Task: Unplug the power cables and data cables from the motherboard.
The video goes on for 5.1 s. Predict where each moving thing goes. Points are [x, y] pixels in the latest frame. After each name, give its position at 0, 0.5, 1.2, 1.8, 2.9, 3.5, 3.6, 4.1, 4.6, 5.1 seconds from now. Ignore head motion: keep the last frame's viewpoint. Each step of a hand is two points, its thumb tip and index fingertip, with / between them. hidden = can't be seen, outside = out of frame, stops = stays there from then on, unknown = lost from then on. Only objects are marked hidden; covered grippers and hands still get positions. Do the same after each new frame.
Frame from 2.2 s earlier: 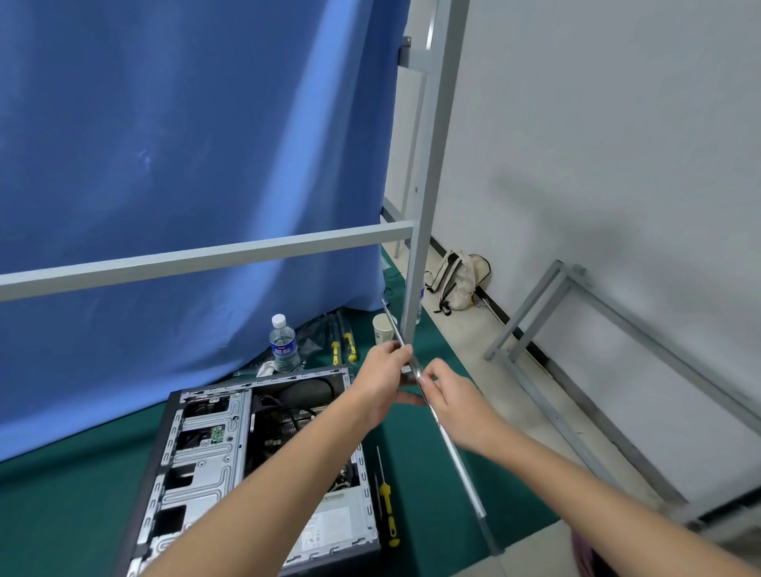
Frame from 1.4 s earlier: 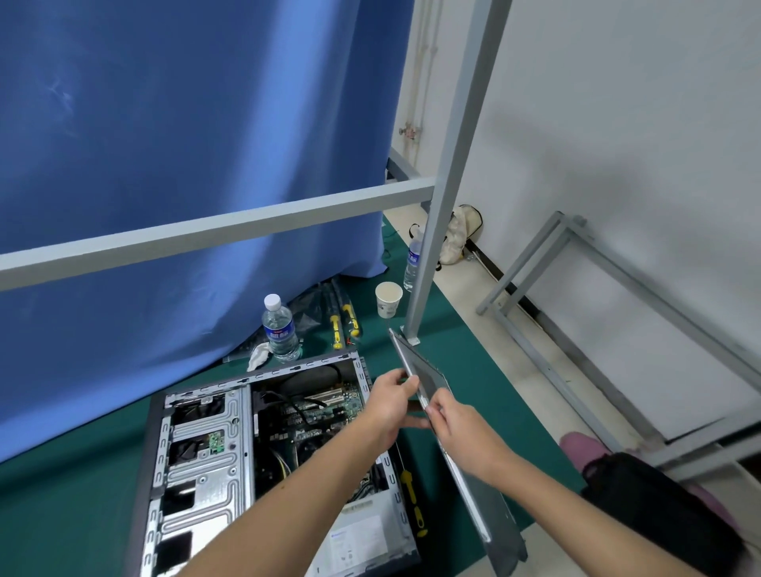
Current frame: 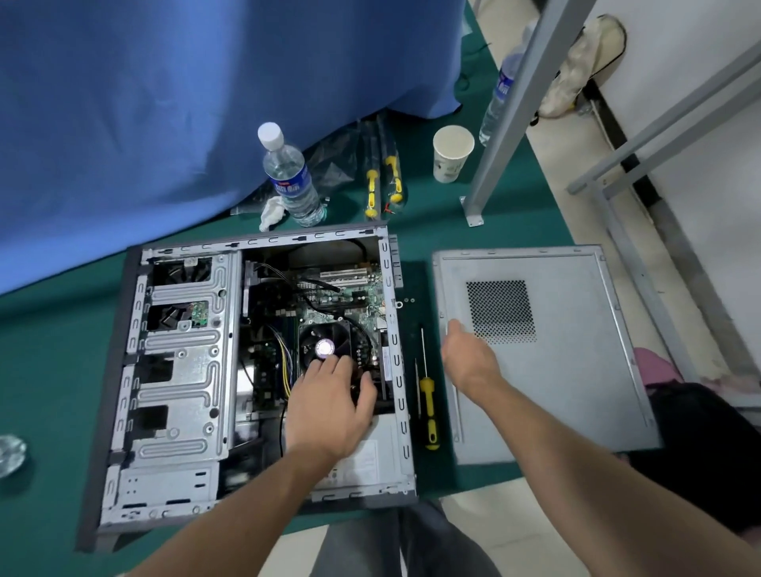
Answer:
grey metal side panel: [541, 351] [531, 350] [523, 351] stops
green and yellow screwdriver: [428, 390] [428, 390] [416, 390] [441, 369] [181, 339] [174, 335] stops
left hand: [366, 371]/[353, 382] [366, 373]/[352, 391] [368, 372]/[352, 399] [368, 373]/[354, 399] [178, 358]/[168, 360] [261, 355]/[260, 313] [255, 360]/[261, 319] [266, 380]/[282, 366] [294, 414]/[307, 416] [319, 418]/[320, 412]
right hand: [461, 347]/[452, 338] [446, 359]/[435, 345] [417, 395]/[425, 393] [429, 390]/[442, 377] [367, 341]/[380, 298] [374, 334]/[375, 299] [373, 334]/[374, 298] [367, 297]/[387, 257] [374, 299]/[390, 256] [375, 298]/[390, 257]

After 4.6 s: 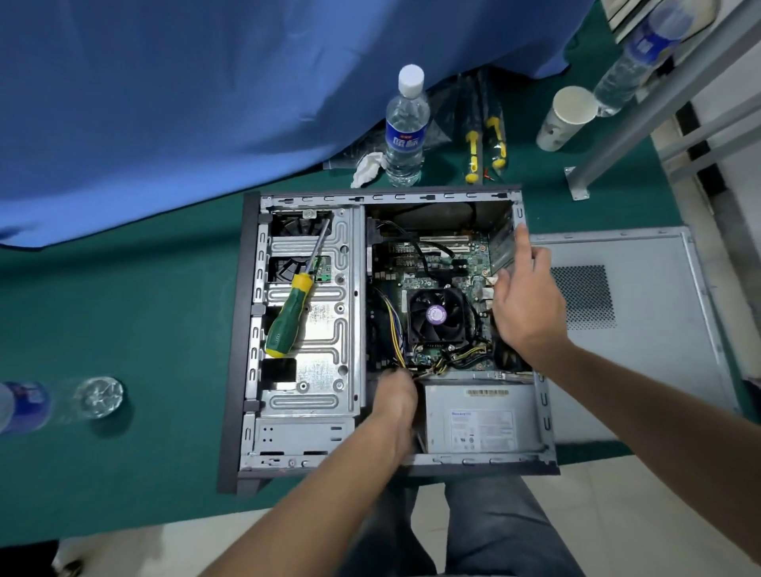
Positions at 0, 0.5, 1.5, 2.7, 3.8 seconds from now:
left hand: [407, 379]/[424, 381] [427, 385]/[422, 378] [470, 367]/[456, 383] [464, 363]/[462, 331] [426, 310]/[399, 307]

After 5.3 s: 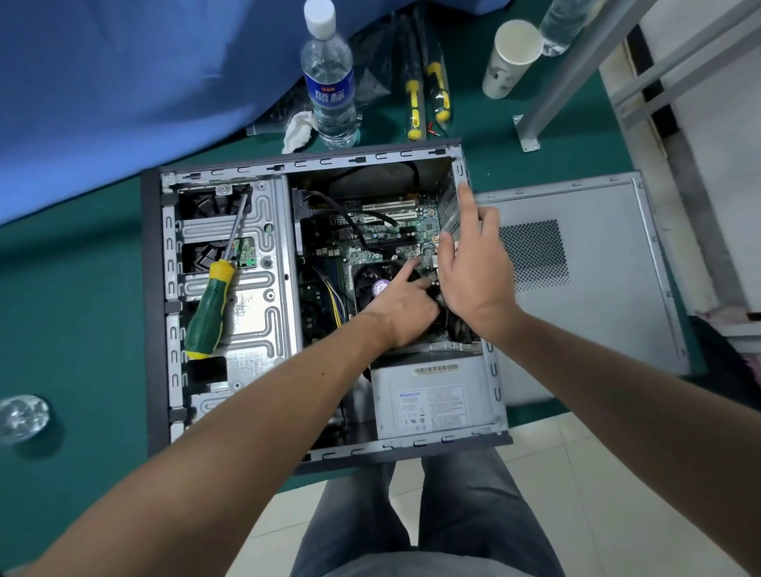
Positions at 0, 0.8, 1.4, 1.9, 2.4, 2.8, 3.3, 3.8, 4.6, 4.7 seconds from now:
left hand: [413, 317]/[413, 330] [415, 322]/[416, 335] [422, 324]/[419, 333] [357, 301]/[331, 267] [388, 308]/[378, 289] [410, 324]/[416, 321] [412, 319]/[413, 330] [417, 324]/[413, 330] stops

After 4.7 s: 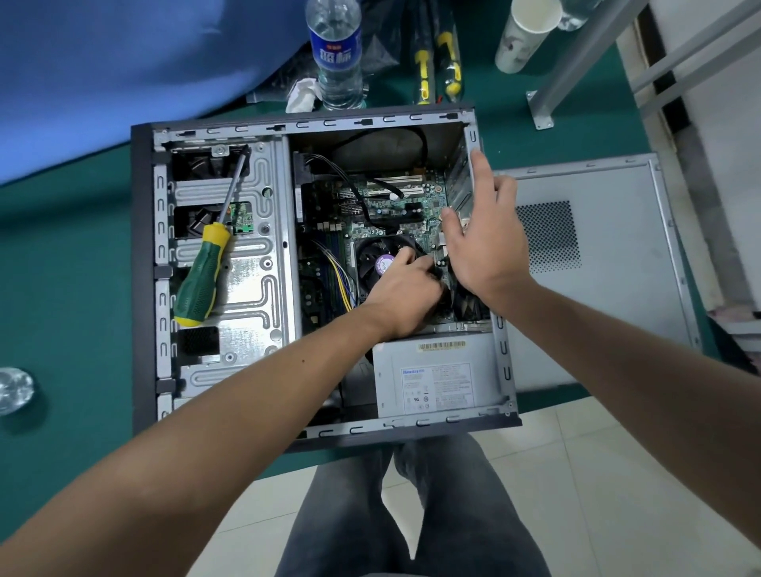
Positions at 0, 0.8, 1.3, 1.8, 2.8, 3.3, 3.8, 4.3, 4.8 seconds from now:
left hand: [422, 302]/[418, 307] [425, 300]/[418, 307] [417, 299]/[418, 311] [435, 305]/[426, 302] [307, 275]/[295, 227] [295, 222]/[279, 176] [283, 219]/[278, 176] stops
right hand: [447, 206]/[478, 148] [445, 207]/[477, 148] [445, 208]/[477, 148] [445, 207]/[477, 149] [447, 203]/[480, 145] [446, 205]/[477, 148] [326, 261]/[316, 223] [330, 235]/[315, 236] [311, 242]/[309, 233]

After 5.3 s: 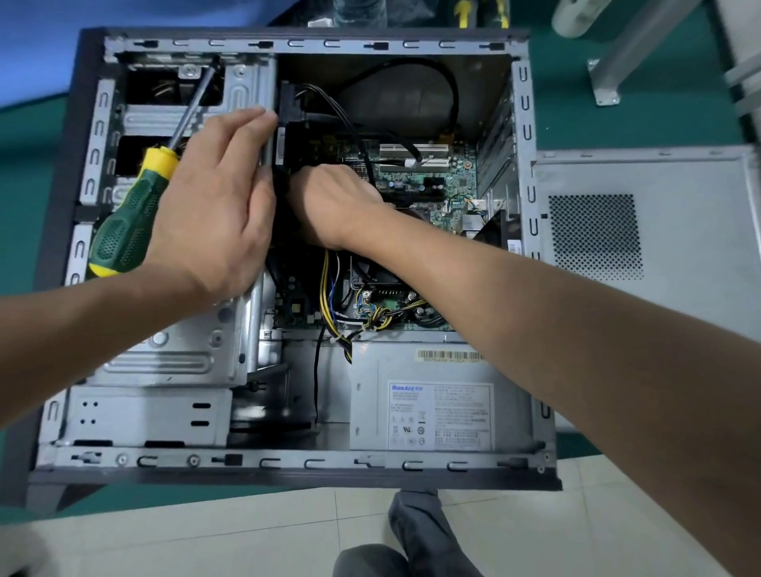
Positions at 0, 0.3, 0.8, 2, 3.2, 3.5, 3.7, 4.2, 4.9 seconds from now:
multicolored motherboard power cable bundle: [328, 277] [327, 278] [327, 276] [328, 275] [330, 270] [333, 272] [330, 268] [344, 282] [399, 312]
right hand: [305, 208]/[303, 204] [299, 213]/[302, 206] [304, 209]/[303, 200] [296, 212]/[297, 200] [308, 201]/[302, 189] [296, 206]/[295, 195] [306, 190]/[300, 185] [326, 193]/[320, 183] [415, 249]/[448, 260]

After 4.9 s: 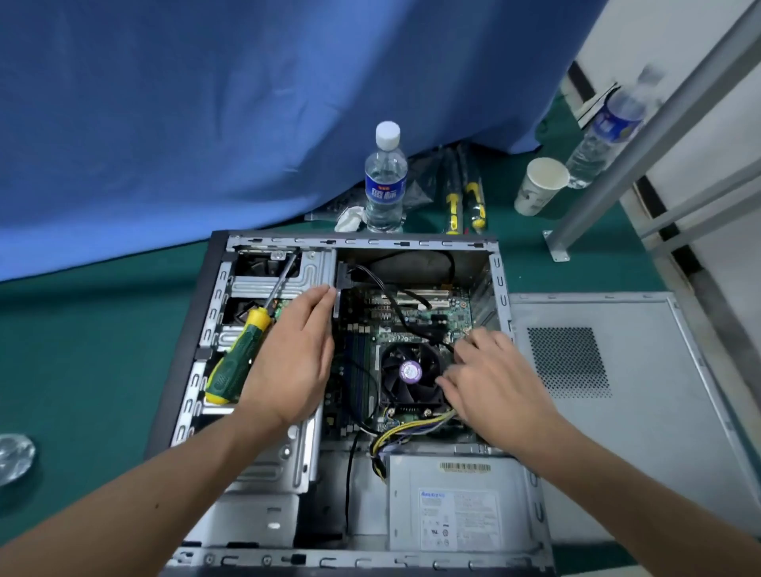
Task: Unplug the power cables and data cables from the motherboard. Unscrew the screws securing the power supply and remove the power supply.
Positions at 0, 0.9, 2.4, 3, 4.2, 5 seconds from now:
green and yellow screwdriver: [256, 325] [254, 313] [585, 428] [576, 426] [677, 504] [682, 481]
multicolored motherboard power cable bundle: [419, 426] [419, 418] [432, 404] stops
left hand: [329, 326]/[330, 287] [252, 363]/[265, 305] [396, 436]/[308, 379] [427, 427]/[362, 411] [421, 429]/[375, 442] [419, 427]/[377, 444]
right hand: [430, 377]/[455, 383] [437, 370]/[453, 380] [539, 454]/[549, 461] [538, 458]/[543, 453] [690, 497]/[654, 483] [699, 483]/[658, 455]

